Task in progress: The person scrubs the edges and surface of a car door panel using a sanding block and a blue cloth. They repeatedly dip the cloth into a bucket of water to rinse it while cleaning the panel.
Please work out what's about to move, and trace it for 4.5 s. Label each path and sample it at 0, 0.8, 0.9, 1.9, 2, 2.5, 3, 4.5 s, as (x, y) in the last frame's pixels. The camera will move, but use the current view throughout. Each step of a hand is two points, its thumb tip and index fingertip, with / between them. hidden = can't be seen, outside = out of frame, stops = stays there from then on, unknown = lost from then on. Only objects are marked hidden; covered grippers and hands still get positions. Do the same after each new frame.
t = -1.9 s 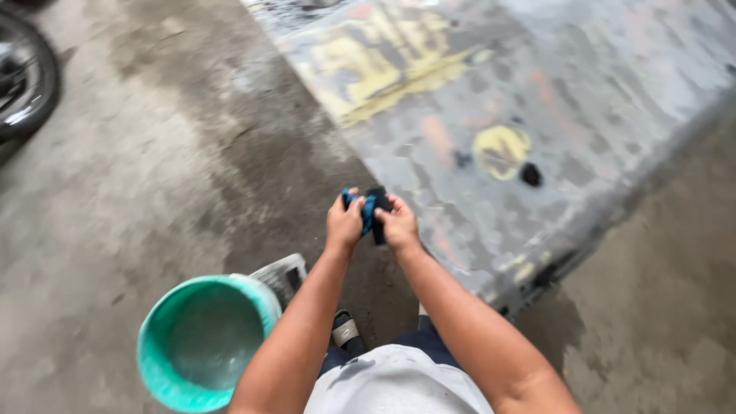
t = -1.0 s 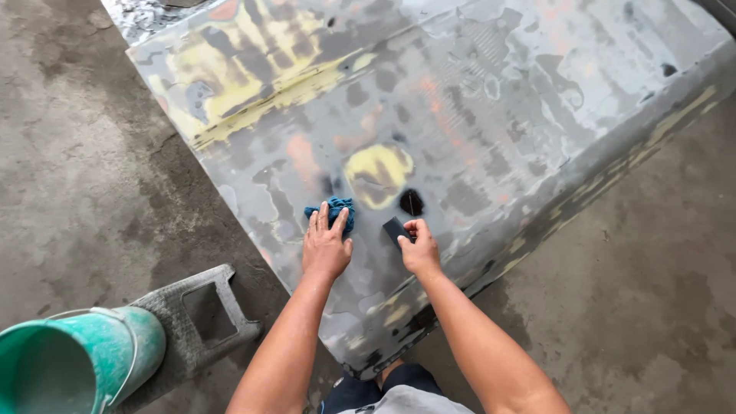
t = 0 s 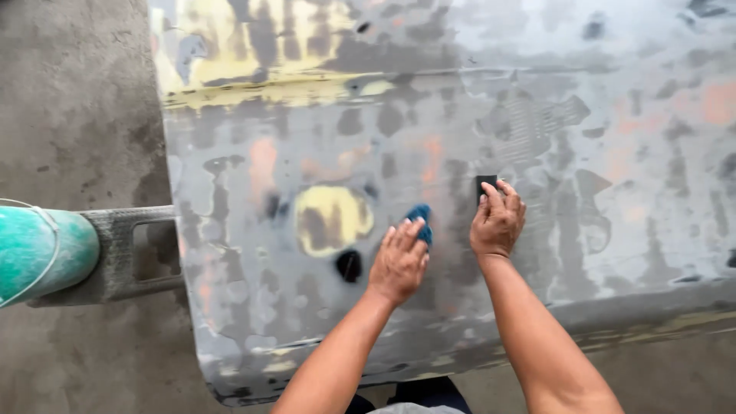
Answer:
blue cloth: (419, 225) (394, 199) (357, 183) (550, 87) (510, 83) (540, 79) (355, 149) (356, 147)
black sanding block: (488, 197) (497, 181) (535, 158) (546, 139) (548, 137) (548, 136) (548, 136) (437, 128)
left hand: (416, 255)/(414, 240) (395, 229)/(398, 204) (382, 210)/(378, 185) (541, 114)/(548, 99) (505, 112)/(513, 97) (541, 109)/(544, 95) (373, 164)/(361, 146) (375, 162)/(358, 143)
right hand: (476, 201)/(475, 188) (501, 193)/(496, 173) (523, 173)/(522, 153) (543, 153)/(548, 131) (543, 152)/(548, 132) (536, 157)/(543, 137) (544, 152)/(547, 135) (459, 140)/(445, 123)

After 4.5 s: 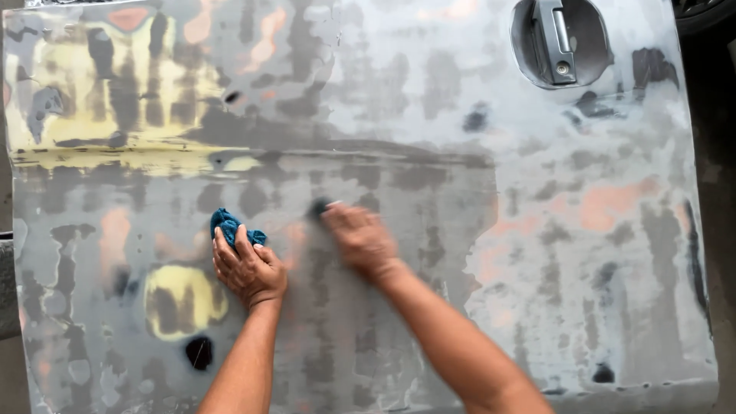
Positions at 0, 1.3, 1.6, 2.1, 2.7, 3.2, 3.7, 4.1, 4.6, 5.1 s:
blue cloth: (233, 231) (231, 235) (231, 234) (397, 239) (422, 200) (424, 169) (456, 172) (568, 285) (417, 286) (321, 253)
black sanding block: (327, 215) (439, 226) (422, 258) (537, 238) (527, 233) (584, 217) (586, 217) (589, 223) (598, 221) (484, 301)
left hand: (256, 247)/(237, 226) (255, 249)/(236, 228) (257, 248)/(237, 227) (399, 276)/(400, 248) (438, 224)/(429, 199) (455, 189)/(445, 164) (458, 206)/(461, 180) (553, 310)/(554, 290) (437, 316)/(425, 293) (345, 268)/(333, 245)
right hand: (350, 231)/(337, 210) (448, 251)/(433, 231) (445, 273)/(434, 255) (529, 255)/(538, 237) (545, 248)/(548, 230) (592, 233)/(598, 213) (592, 236)/(597, 217) (592, 241)/(599, 222) (595, 243)/(600, 224) (497, 325)/(493, 309)

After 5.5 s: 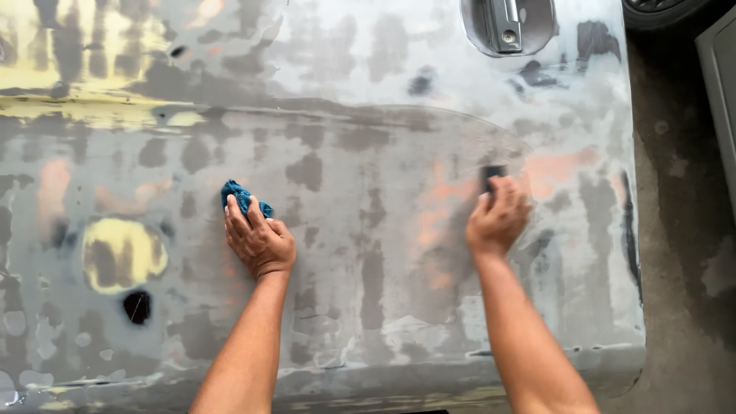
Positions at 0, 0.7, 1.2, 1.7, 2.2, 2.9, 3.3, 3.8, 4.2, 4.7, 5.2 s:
blue cloth: (243, 201) (241, 198) (240, 199) (239, 198) (237, 201) (391, 296) (435, 241) (462, 163) (464, 162) (465, 156) (469, 161)
black sanding block: (493, 184) (441, 158) (479, 147) (473, 144) (330, 216) (332, 213) (332, 213) (356, 195) (409, 163) (358, 125) (266, 164)
left hand: (267, 220)/(249, 197) (265, 216)/(247, 193) (266, 217)/(248, 193) (267, 216)/(248, 193) (264, 221)/(245, 198) (373, 278)/(367, 254) (359, 253)/(337, 231) (362, 219)/(356, 196) (395, 181)/(393, 159) (356, 156)/(357, 130) (280, 184)/(267, 163)
right hand: (469, 199)/(471, 186) (415, 174)/(418, 158) (451, 157)/(458, 142) (454, 155)/(461, 139) (337, 240)/(337, 201) (399, 302)/(402, 279) (452, 241)/(447, 226) (456, 184)/(469, 155) (454, 174)/(479, 148) stops

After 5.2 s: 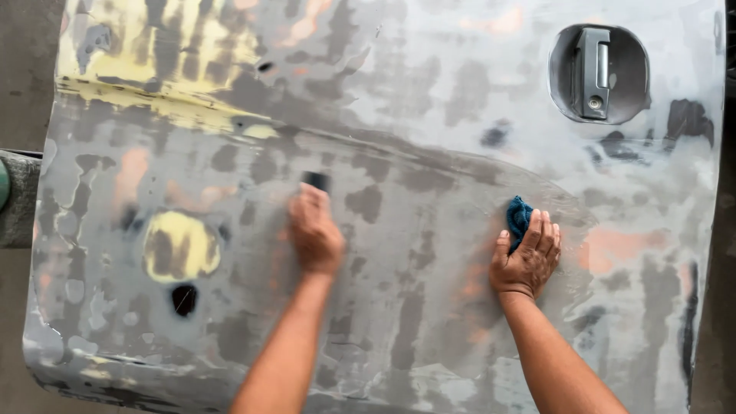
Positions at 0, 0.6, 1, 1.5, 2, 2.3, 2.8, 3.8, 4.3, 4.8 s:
blue cloth: (519, 221) (519, 223) (523, 220) (522, 220) (528, 222) (439, 198) (432, 341) (414, 374) (545, 291) (536, 245)
black sanding block: (315, 190) (362, 223) (376, 174) (427, 168) (286, 224) (355, 327) (241, 293) (277, 310) (352, 314) (360, 240)
left hand: (326, 215)/(318, 192) (356, 255)/(363, 227) (387, 205)/(386, 180) (429, 201)/(432, 176) (296, 252)/(290, 227) (334, 350)/(344, 328) (244, 320)/(237, 298) (280, 345)/(275, 319) (358, 346)/(357, 326) (378, 266)/(372, 247)
right hand: (506, 233)/(537, 211) (505, 234)/(538, 212) (509, 234)/(541, 211) (512, 235)/(542, 211) (513, 233)/(546, 211) (438, 219)/(455, 191) (440, 365)/(440, 342) (418, 395)/(425, 377) (532, 304)/(549, 288) (538, 258)/(552, 234)

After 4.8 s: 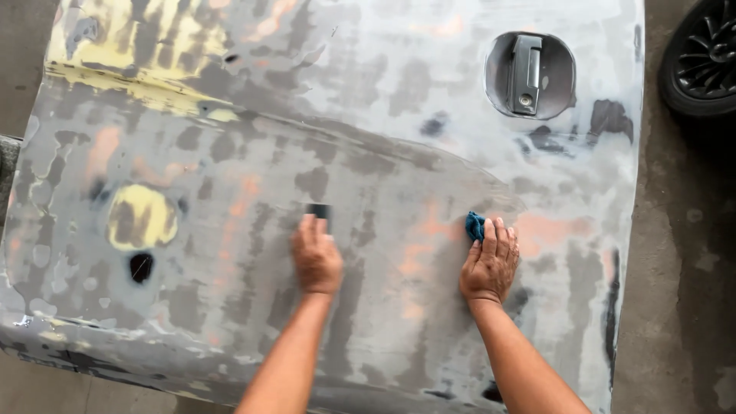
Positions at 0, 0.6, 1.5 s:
blue cloth: (475, 228) (476, 228) (455, 260)
black sanding block: (317, 220) (431, 203) (303, 332)
left hand: (329, 241)/(324, 223) (417, 218)/(419, 202) (303, 353)/(304, 335)
right hand: (477, 240)/(489, 218) (477, 240)/(490, 219) (458, 278)/(471, 255)

